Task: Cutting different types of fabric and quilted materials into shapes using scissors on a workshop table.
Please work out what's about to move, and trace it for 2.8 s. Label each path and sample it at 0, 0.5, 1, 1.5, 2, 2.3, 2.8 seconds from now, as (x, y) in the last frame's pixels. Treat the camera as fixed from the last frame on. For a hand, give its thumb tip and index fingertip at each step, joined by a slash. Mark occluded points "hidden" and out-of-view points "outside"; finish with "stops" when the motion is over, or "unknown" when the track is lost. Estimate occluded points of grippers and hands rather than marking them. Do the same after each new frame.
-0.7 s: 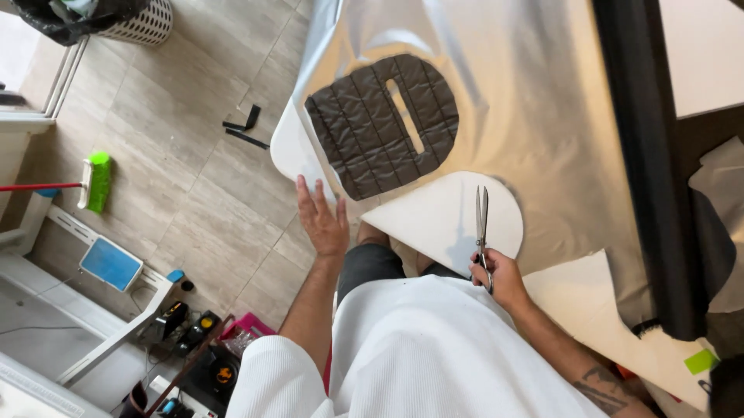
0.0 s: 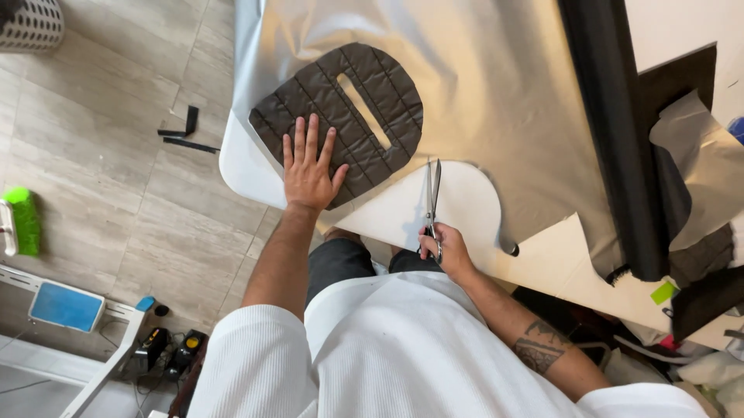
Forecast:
metal tailor scissors: (431, 214) (428, 194) (423, 184) (431, 179) (452, 138) (456, 83) (386, 10)
right hand: (419, 239)/(417, 238) (413, 217)/(412, 214) (406, 207)/(405, 207) (415, 204)/(414, 204) (448, 171)/(448, 172) (464, 118)/(468, 116) (419, 16)/(426, 4)

